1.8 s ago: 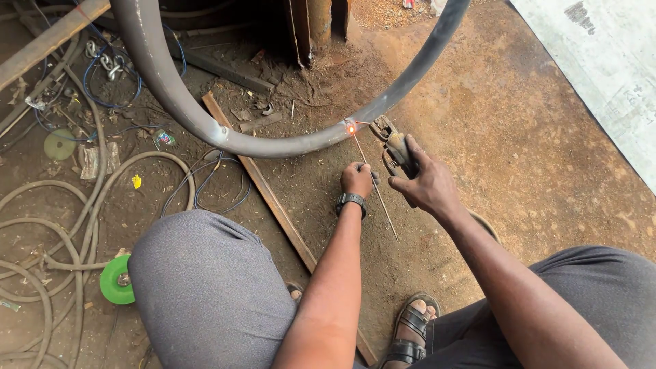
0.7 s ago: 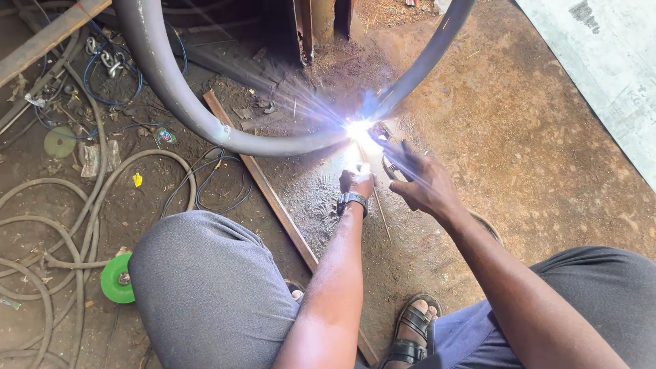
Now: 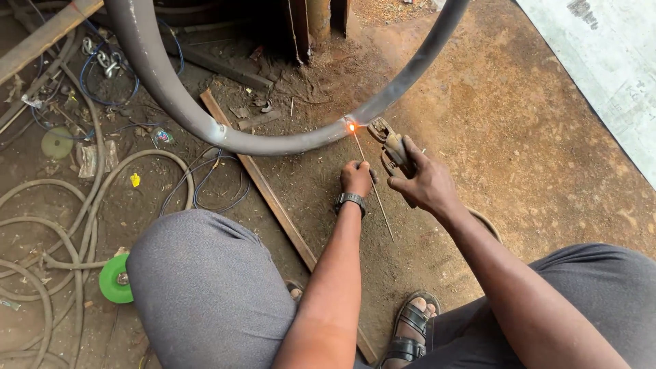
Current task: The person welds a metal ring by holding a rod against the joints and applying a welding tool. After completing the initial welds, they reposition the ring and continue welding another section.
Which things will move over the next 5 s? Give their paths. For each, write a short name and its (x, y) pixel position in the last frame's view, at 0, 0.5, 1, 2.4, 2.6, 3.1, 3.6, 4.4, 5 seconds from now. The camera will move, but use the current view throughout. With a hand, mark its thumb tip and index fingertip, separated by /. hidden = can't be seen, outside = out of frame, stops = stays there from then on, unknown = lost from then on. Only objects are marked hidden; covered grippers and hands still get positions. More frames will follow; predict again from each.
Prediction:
thin metal filler rod: (374, 188) (373, 187) (373, 189) (364, 187) (363, 187) (362, 189) (361, 189) (356, 187) (364, 191)
left hand: (366, 162)/(369, 166) (365, 163)/(369, 165) (365, 163)/(369, 163) (359, 161)/(360, 167) (359, 159)/(360, 166) (359, 161)/(360, 167) (357, 162)/(359, 167) (354, 167)/(356, 167) (357, 169)/(359, 173)
right hand: (392, 182)/(410, 136) (392, 184)/(409, 139) (390, 185)/(407, 140) (392, 179)/(409, 134) (391, 182)/(407, 137) (391, 184)/(406, 139) (392, 186)/(393, 142) (388, 178)/(406, 132) (388, 182)/(404, 137)

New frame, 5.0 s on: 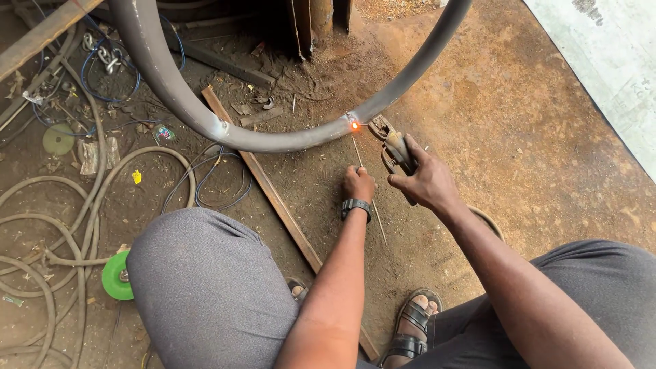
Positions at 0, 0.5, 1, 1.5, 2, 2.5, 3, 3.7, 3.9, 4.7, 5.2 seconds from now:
welding electrode holder: (398, 150) (398, 183) (392, 182) (385, 184) (383, 183) (380, 184) (381, 183) (380, 183) (379, 184) (375, 190) (374, 187)
thin metal filler rod: (369, 189) (357, 193) (366, 214) (362, 219) (361, 218) (359, 219) (358, 219) (358, 218) (357, 219) (343, 206) (342, 203)
left hand: (362, 167)/(364, 170) (363, 175)/(369, 186) (378, 186)/(380, 193) (371, 187)/(370, 195) (371, 188)/(368, 195) (368, 189)/(367, 193) (368, 187)/(367, 193) (367, 188)/(366, 196) (365, 188)/(365, 193) (369, 184)/(362, 191) (368, 180)/(358, 192)
right hand: (393, 179)/(410, 134) (381, 198)/(404, 175) (375, 197)/(404, 175) (367, 198)/(396, 174) (367, 199)/(395, 175) (365, 199)/(392, 174) (365, 198)/(393, 174) (365, 198)/(392, 173) (364, 199)/(392, 174) (372, 188)/(373, 181) (372, 186)/(376, 176)

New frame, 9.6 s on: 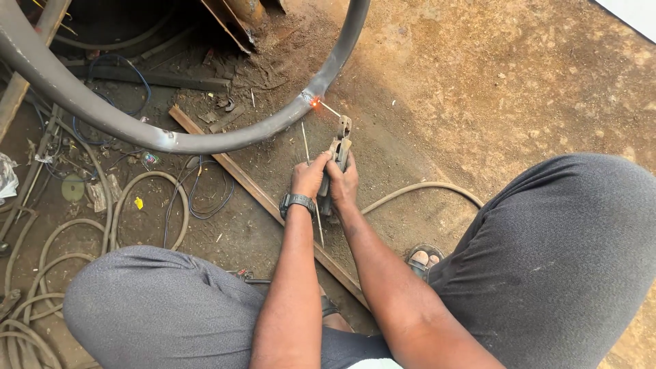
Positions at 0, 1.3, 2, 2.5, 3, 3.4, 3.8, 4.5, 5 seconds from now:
thin metal filler rod: (312, 183) (314, 182) (306, 160) stops
left hand: (328, 152)/(327, 168) (328, 151)/(328, 167) (312, 142)/(310, 139) (313, 138)/(312, 135) (313, 137)/(314, 137) (309, 137)/(309, 136) (313, 134)/(306, 134) (308, 138)/(306, 138) (310, 138)/(313, 135)

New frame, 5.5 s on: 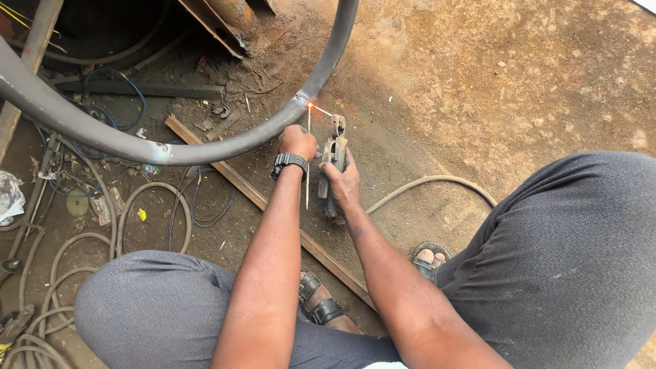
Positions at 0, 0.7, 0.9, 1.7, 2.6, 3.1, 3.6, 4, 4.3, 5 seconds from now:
thin metal filler rod: (309, 159) (306, 159) (302, 161) (305, 167) stops
left hand: (306, 137)/(310, 139) (307, 136)/(308, 138) (303, 140)/(309, 143) (305, 148)/(308, 149) (306, 147)/(306, 145) (305, 152)/(309, 153) stops

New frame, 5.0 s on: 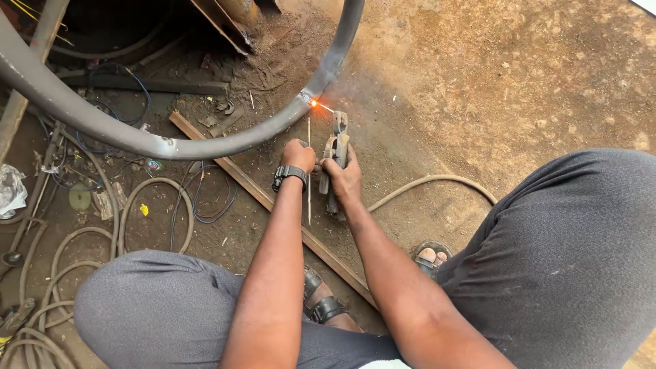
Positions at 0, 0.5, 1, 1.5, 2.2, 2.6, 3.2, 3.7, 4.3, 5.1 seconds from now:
welding electrode holder: (336, 153) (336, 154) (335, 154) (335, 151) (338, 147) (330, 132) (345, 86) (348, 166) (311, 154) (347, 112)
thin metal filler rod: (310, 170) (311, 172) (311, 172) (301, 163) (305, 163) (311, 165) (345, 174) (206, 232) (110, 179) (69, 212)
left hand: (307, 151)/(310, 151) (308, 153)/(311, 152) (310, 155)/(306, 149) (302, 155)/(303, 150) (306, 157)/(307, 153) (311, 158)/(308, 159) (338, 183)/(338, 178) (197, 256)/(206, 239) (109, 206)/(97, 185) (73, 230)/(70, 226)
right hand: (324, 161)/(343, 141) (325, 164)/(348, 144) (324, 165)/(339, 145) (323, 159)/(344, 140) (324, 155)/(338, 137) (313, 148)/(335, 118) (338, 112)/(350, 67) (340, 174)/(340, 162) (304, 168)/(313, 145) (325, 132)/(338, 113)

